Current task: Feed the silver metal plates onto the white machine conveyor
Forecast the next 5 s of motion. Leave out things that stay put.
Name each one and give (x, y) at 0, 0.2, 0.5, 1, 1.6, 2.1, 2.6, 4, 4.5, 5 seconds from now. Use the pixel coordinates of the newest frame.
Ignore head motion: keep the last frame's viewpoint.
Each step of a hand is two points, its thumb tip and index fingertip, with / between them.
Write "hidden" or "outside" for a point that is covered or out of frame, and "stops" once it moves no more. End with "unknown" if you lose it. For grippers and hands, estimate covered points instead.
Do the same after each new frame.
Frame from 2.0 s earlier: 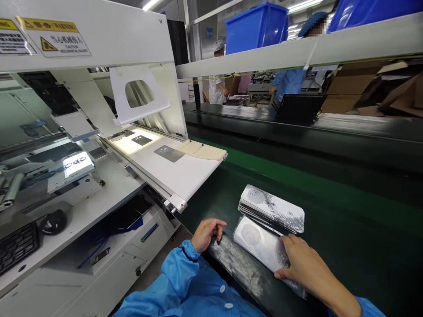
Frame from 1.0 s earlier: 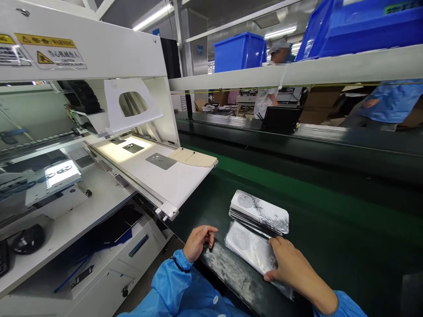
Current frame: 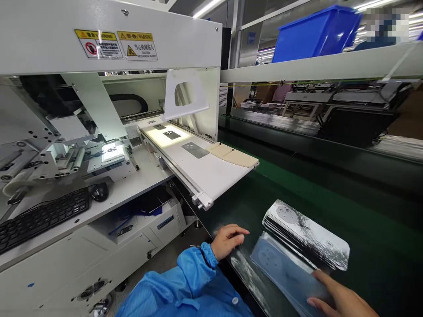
stack of silver metal plates: (288, 275) (276, 272) (251, 234) (244, 225) (247, 230) (244, 228) (246, 225) (246, 224) (241, 221) (237, 224)
clear plastic sleeves: (288, 275) (276, 272) (252, 232) (245, 222) (250, 226) (245, 223) (246, 217) (250, 211) (298, 203) hidden
left hand: (245, 237)/(250, 236) (270, 277)/(272, 245) (248, 236)/(255, 232) (251, 243)/(254, 223) (249, 249)/(254, 228) (248, 248)/(254, 225) (247, 239)/(253, 226) (243, 243)/(248, 226) (242, 241)/(251, 228) (247, 240)/(252, 237)
right hand: (313, 294)/(304, 282) (301, 277)/(290, 279) (260, 227)/(253, 216) (248, 223)/(244, 204) (266, 219)/(251, 217) (260, 213)/(249, 216) (259, 204)/(250, 208) (263, 184)/(253, 182) (321, 155)/(336, 163) unknown

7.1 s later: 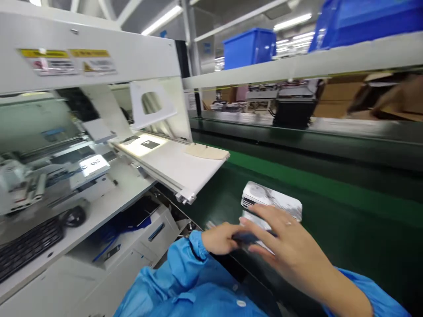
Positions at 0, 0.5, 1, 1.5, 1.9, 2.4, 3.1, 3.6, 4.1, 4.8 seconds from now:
stack of silver metal plates: (243, 238) (236, 201) (226, 199) (223, 208) (222, 213) (221, 210) (223, 204) (222, 205) (223, 210) (225, 211)
silver metal plate: hidden hidden hidden (224, 165) (177, 159) (170, 154) (169, 150) stops
left hand: (247, 249)/(256, 241) (224, 250)/(233, 198) (223, 198)/(226, 190) (222, 205)/(233, 207) (219, 214)/(230, 216) (218, 211)/(229, 215) (218, 213)/(229, 215) (218, 212)/(229, 212) (227, 218)/(227, 199) (231, 218)/(229, 197)
right hand: (259, 234)/(243, 221) (252, 196)/(251, 193) (252, 198)/(250, 203) (249, 179)/(254, 182) (197, 162)/(202, 162) (182, 178)/(183, 169) (177, 169)/(180, 162) (183, 168)/(184, 161) (212, 208)/(215, 185) (217, 209)/(216, 195)

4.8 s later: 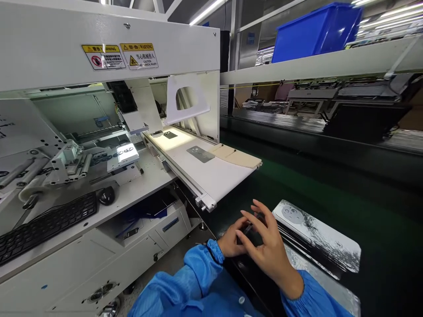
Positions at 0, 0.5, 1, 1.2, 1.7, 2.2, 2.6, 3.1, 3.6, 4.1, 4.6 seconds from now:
stack of silver metal plates: (250, 234) (245, 230) (244, 222) (245, 221) (240, 225) (241, 224) (243, 236) stops
silver metal plate: hidden hidden hidden hidden (255, 222) (252, 217) (254, 204) (215, 168) (213, 165) stops
left hand: (256, 244)/(255, 217) (249, 233)/(250, 228) (241, 217)/(254, 216) (244, 215)/(249, 208) (247, 219)/(244, 209) (240, 215)/(244, 208) (242, 226)/(251, 230) (241, 225)/(247, 230) (245, 226)/(249, 231) stops
right hand: (240, 229)/(241, 212) (240, 234)/(245, 204) (275, 223)/(268, 222) (266, 232)/(269, 241) (270, 230)/(273, 221) (260, 237)/(263, 221) (262, 219)/(266, 207) (228, 179)/(231, 172) (217, 188)/(220, 177) (212, 185)/(215, 174) (212, 184)/(216, 173)

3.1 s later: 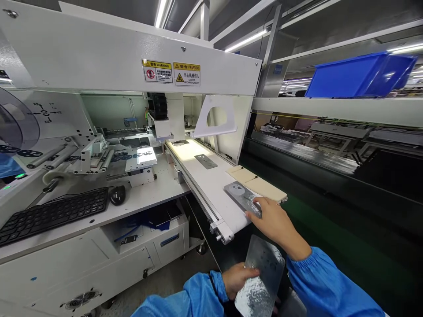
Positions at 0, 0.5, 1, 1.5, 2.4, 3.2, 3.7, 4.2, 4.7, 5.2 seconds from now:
stack of silver metal plates: (260, 277) (258, 283) (258, 281) (258, 281) (263, 278) (268, 277) (272, 276) (273, 276) (280, 276) (284, 275)
silver metal plate: (243, 198) (241, 194) (239, 190) (240, 190) (248, 195) stops
left hand: (258, 271)/(263, 278) (263, 273)/(265, 279) (263, 273)/(265, 279) (262, 273)/(264, 278) (263, 274)/(274, 275) (257, 267)/(263, 270) (259, 270)/(261, 268) (266, 277)/(263, 267) (262, 273)/(261, 267) (259, 267)/(261, 266)
right hand: (249, 210)/(252, 202) (235, 218)/(238, 205) (230, 212)/(234, 199) (230, 211)/(234, 198) (304, 285)/(296, 272) (274, 279)/(286, 286) (282, 277)/(283, 278) (285, 274)/(287, 271) (296, 273)/(301, 265) (301, 270)/(307, 264)

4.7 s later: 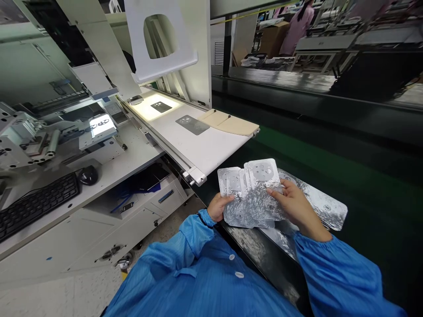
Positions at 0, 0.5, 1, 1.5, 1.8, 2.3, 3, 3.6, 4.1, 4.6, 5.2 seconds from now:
stack of silver metal plates: (251, 194) (254, 193) (264, 189) (244, 193) (240, 198) (250, 212) (241, 203) (233, 203) (234, 202) (235, 199) (236, 196)
silver metal plate: hidden hidden hidden hidden hidden hidden hidden (254, 203) (253, 198) (246, 176) (198, 135)
left hand: (236, 196)/(237, 192) (233, 193)/(237, 192) (225, 187)/(235, 190) (240, 204)/(244, 198) (244, 207)/(249, 199) (254, 221)/(255, 192) (245, 208)/(255, 199) (235, 196)/(236, 187) (232, 194)/(238, 186) unknown
right hand: (263, 188)/(269, 181) (268, 185)/(274, 179) (278, 180)/(284, 174) (251, 194)/(251, 187) (241, 201)/(252, 175) (241, 209)/(253, 186) (251, 200)/(256, 180) (261, 201)/(264, 197) (254, 209)/(260, 191) (251, 188)/(256, 172) (211, 147)/(213, 138)

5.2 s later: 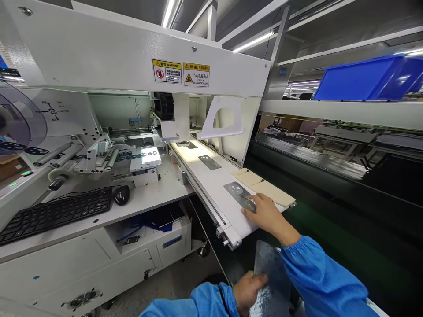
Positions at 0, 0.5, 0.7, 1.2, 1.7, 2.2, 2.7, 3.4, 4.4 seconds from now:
stack of silver metal plates: (270, 280) (270, 288) (270, 285) (271, 284) (271, 285) (271, 291) (270, 293) (276, 298) (278, 298)
silver metal plate: (242, 196) (243, 191) (243, 190) (242, 188) (244, 186) (261, 196) stops
left hand: (268, 273)/(279, 282) (270, 272)/(279, 278) (268, 272)/(278, 279) (268, 271)/(278, 281) (271, 275)/(280, 283) (271, 283)/(275, 281) (268, 285)/(281, 289) (278, 294)/(276, 281) (284, 300)/(282, 282)
right hand: (245, 207)/(247, 198) (234, 213)/(239, 202) (234, 211)/(239, 199) (233, 209)/(238, 198) (240, 215)/(244, 201) (297, 300)/(285, 271) (301, 295)/(294, 286) (296, 295)/(301, 306) (296, 293)/(305, 306)

